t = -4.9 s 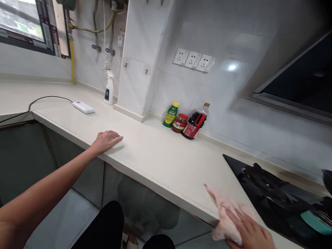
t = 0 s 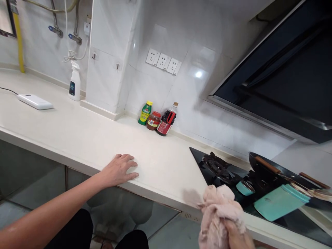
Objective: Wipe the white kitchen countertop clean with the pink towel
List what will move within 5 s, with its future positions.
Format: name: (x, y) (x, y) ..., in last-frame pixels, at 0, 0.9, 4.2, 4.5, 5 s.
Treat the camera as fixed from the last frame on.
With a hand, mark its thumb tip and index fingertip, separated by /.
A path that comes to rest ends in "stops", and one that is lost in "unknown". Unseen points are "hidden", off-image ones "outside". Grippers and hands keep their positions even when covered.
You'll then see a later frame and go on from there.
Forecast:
pink towel: (218, 216) (212, 187) (158, 145) (123, 148) (184, 156)
left hand: (137, 174)/(136, 167) (136, 174)/(137, 167) (136, 173)/(139, 161) (131, 167)/(136, 154) (133, 164)/(133, 159)
right hand: (221, 213)/(224, 206) (213, 181)/(218, 183) (153, 143)/(156, 140) (122, 150)/(120, 143) (184, 153)/(185, 153)

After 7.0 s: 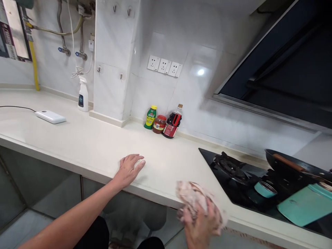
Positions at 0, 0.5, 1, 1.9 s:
pink towel: (199, 203) (152, 190) (234, 221) (158, 193)
right hand: (186, 209)/(192, 203) (142, 199)/(147, 188) (232, 228)/(237, 216) (145, 185)/(147, 182)

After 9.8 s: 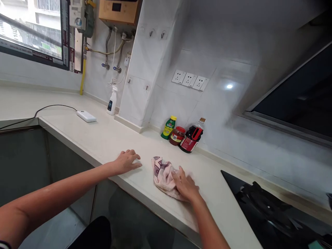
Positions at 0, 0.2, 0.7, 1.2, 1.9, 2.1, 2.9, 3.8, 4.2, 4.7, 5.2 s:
pink towel: (170, 178) (148, 173) (206, 213) (216, 189) (190, 164) (180, 162) (137, 144) (213, 187) (151, 160) (171, 179) (224, 225)
left hand: (141, 165)/(140, 161) (134, 157)/(134, 155) (131, 161)/(130, 157) (131, 168)/(132, 159) (131, 169)/(132, 159) (131, 169)/(132, 159) (130, 163)/(131, 150) (131, 160)/(131, 152) (130, 157)/(131, 148) (129, 156)/(131, 151) (131, 156)/(131, 154)
right hand: (166, 168)/(174, 166) (137, 168)/(145, 160) (211, 221)/(213, 212) (210, 187)/(216, 188) (189, 161)/(195, 159) (177, 158)/(183, 156) (131, 146)/(133, 138) (206, 177)/(216, 181) (145, 156)/(151, 153) (171, 179)/(172, 171) (215, 218)/(228, 219)

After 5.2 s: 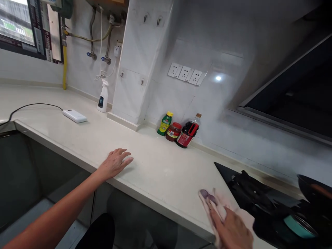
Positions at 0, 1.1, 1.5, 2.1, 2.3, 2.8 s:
pink towel: (222, 214) (172, 156) (198, 161) (224, 206) (229, 215) (151, 178)
right hand: (214, 210)/(224, 208) (174, 157)/(173, 151) (197, 160)/(202, 158) (226, 213)/(227, 204) (227, 225)/(228, 215) (142, 178)/(151, 169)

